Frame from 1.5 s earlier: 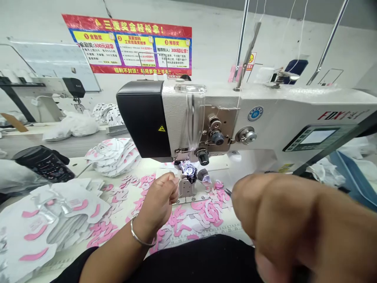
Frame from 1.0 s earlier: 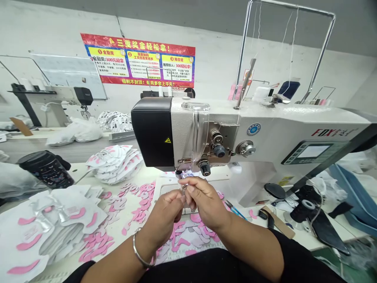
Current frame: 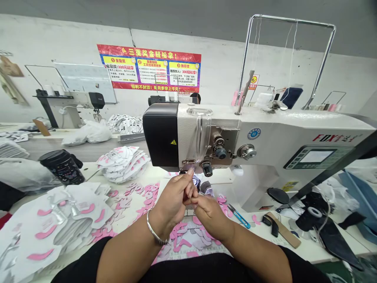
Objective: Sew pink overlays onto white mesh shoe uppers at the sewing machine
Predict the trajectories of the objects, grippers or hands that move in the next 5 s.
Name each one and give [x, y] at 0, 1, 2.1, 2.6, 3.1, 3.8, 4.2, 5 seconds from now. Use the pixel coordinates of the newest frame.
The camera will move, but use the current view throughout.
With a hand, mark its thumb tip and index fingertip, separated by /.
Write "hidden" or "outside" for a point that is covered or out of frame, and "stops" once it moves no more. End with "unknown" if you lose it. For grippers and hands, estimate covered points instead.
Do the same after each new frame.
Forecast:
blue-handled thread snips: [239, 216] [239, 216] [239, 216] [239, 210] [216, 213] [209, 214] [205, 214] [214, 210]
white sewing thread: [192, 193] [192, 196] [200, 220] [179, 207] [191, 203] [193, 210] [191, 212] [174, 215]
left hand: [194, 169]/[188, 193] [187, 180]/[182, 172] [187, 222]/[194, 225] [187, 205]/[186, 206] [188, 204]/[189, 203] [187, 209]/[188, 209] [186, 210]/[188, 210] [184, 206]/[185, 207]
right hand: [193, 204]/[183, 206] [201, 209]/[195, 209] [218, 224]/[213, 224] [240, 212]/[238, 212] [207, 212]/[206, 208] [201, 216]/[202, 210] [197, 215]/[200, 215] [204, 207]/[207, 212]

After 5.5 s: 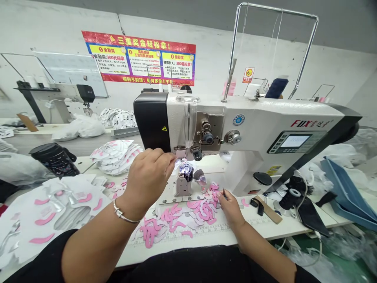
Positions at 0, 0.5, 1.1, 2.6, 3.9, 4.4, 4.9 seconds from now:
blue-handled thread snips: [224, 194] [221, 197] [220, 198] [220, 199] [219, 200] [218, 199] [219, 196]
white sewing thread: [176, 159] [180, 159] [178, 159] [175, 174] [176, 159] stops
left hand: [174, 161]/[174, 159] [177, 162]/[177, 161] [176, 162]/[176, 161] [178, 175]/[172, 170] [175, 161]/[176, 158] stops
right hand: [218, 192]/[220, 199] [215, 195]/[218, 202] [214, 195]/[217, 202] [212, 197]/[216, 203] [212, 197]/[215, 204] [211, 198]/[215, 203] [212, 194]/[213, 199]

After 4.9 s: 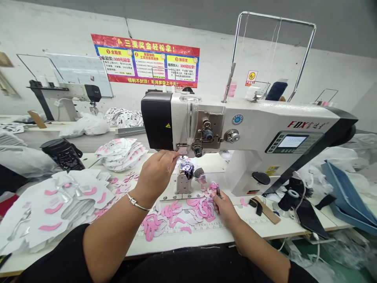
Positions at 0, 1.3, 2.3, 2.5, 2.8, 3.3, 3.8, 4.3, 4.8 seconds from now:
blue-handled thread snips: [218, 193] [210, 187] [215, 188] [214, 190] [212, 189] [198, 180] [195, 181] [193, 183] [190, 184]
white sewing thread: [178, 155] [196, 182] [183, 166] [173, 162] [180, 169] [185, 181] [181, 171] stops
left hand: [177, 158]/[178, 155] [190, 183]/[190, 186] [179, 168]/[182, 167] [172, 163]/[174, 164] [178, 170]/[177, 170] [182, 179]/[180, 184] [177, 166]/[176, 169] [178, 167]/[176, 171] [179, 168]/[178, 172]
right hand: [211, 192]/[212, 197] [201, 183]/[204, 185] [208, 185]/[209, 191] [207, 186]/[208, 192] [205, 187]/[206, 193] [188, 179]/[190, 185] [187, 178]/[184, 182] [188, 172]/[186, 177] [187, 171]/[186, 175]

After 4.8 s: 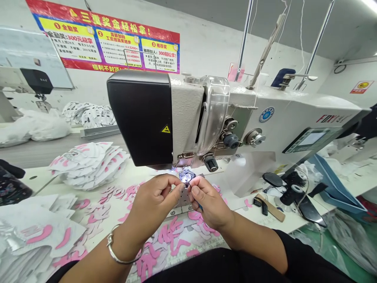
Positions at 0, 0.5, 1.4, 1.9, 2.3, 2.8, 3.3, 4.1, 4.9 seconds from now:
blue-handled thread snips: [200, 206] [200, 185] [209, 186] [208, 190] [207, 192] [207, 192] [198, 182] [207, 192] [213, 184]
white sewing thread: [187, 186] [190, 187] [178, 174] [177, 174] [178, 175] [178, 174] [181, 172] [194, 184] [176, 177]
left hand: [182, 186]/[179, 190] [185, 189]/[188, 189] [175, 178]/[174, 175] [175, 177]/[174, 175] [176, 177]/[174, 175] [175, 177]/[174, 175] [178, 176]/[179, 172] [188, 193]/[193, 184] [176, 177]/[175, 180]
right hand: [193, 188]/[191, 192] [192, 188]/[192, 189] [202, 185]/[200, 189] [200, 187]/[199, 191] [198, 190]/[198, 193] [198, 191]/[197, 194] [192, 180]/[188, 174] [198, 191]/[198, 196] [205, 181]/[202, 181]

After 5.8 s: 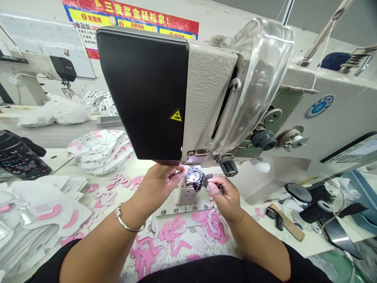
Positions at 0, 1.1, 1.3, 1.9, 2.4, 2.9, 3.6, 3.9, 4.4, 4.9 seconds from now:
blue-handled thread snips: [220, 189] [220, 189] [220, 189] [220, 189] [219, 188] [203, 180] [211, 186] [208, 192] [204, 190] [200, 188]
white sewing thread: [185, 171] [185, 170] [186, 170] [186, 170] [187, 171] [188, 169] [194, 177] [194, 182] [181, 196] [182, 195]
left hand: [183, 172]/[185, 172] [182, 172]/[186, 171] [183, 172]/[186, 171] [182, 173]/[185, 171] [184, 173]/[185, 171] [183, 172]/[185, 171] [187, 182]/[190, 175] [187, 184]/[192, 180] [176, 200]/[177, 204] [179, 198]/[178, 202]
right hand: [212, 184]/[209, 183] [210, 185]/[208, 183] [210, 185]/[208, 183] [211, 185]/[208, 183] [210, 184]/[207, 183] [196, 177]/[193, 168] [204, 185]/[202, 188] [201, 188]/[200, 191] [215, 181]/[202, 174] [201, 175]/[195, 169]

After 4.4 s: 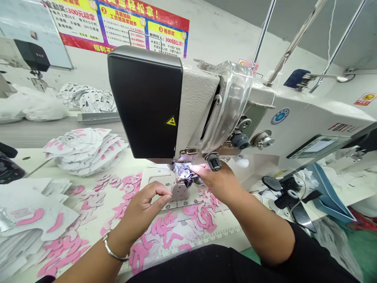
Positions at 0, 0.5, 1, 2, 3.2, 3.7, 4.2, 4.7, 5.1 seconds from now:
blue-handled thread snips: [194, 185] [191, 184] [188, 183] [196, 209] [203, 204] [210, 205] [197, 184] [218, 208] [211, 194]
white sewing thread: [173, 192] [174, 191] [176, 191] [183, 200] [183, 190] [165, 201] [179, 206] hidden hidden
round metal bobbin cover: [198, 177] [198, 177] [198, 177] [198, 177] [198, 177] [198, 177] [198, 177] [198, 177] [187, 171]
left hand: [169, 195]/[169, 199] [171, 194]/[170, 198] [173, 195]/[173, 198] [179, 198]/[178, 201] [168, 177]/[170, 167] [164, 209]/[163, 203] [178, 211]/[178, 210] [128, 243]/[128, 238] [123, 250]/[124, 245]
right hand: [204, 177]/[192, 171] [192, 172]/[185, 167] [193, 187]/[186, 176] [184, 212]/[187, 215] [196, 203]/[195, 209] [210, 188]/[204, 197] [191, 183]/[191, 180] [210, 194]/[205, 202] [211, 177]/[205, 176]

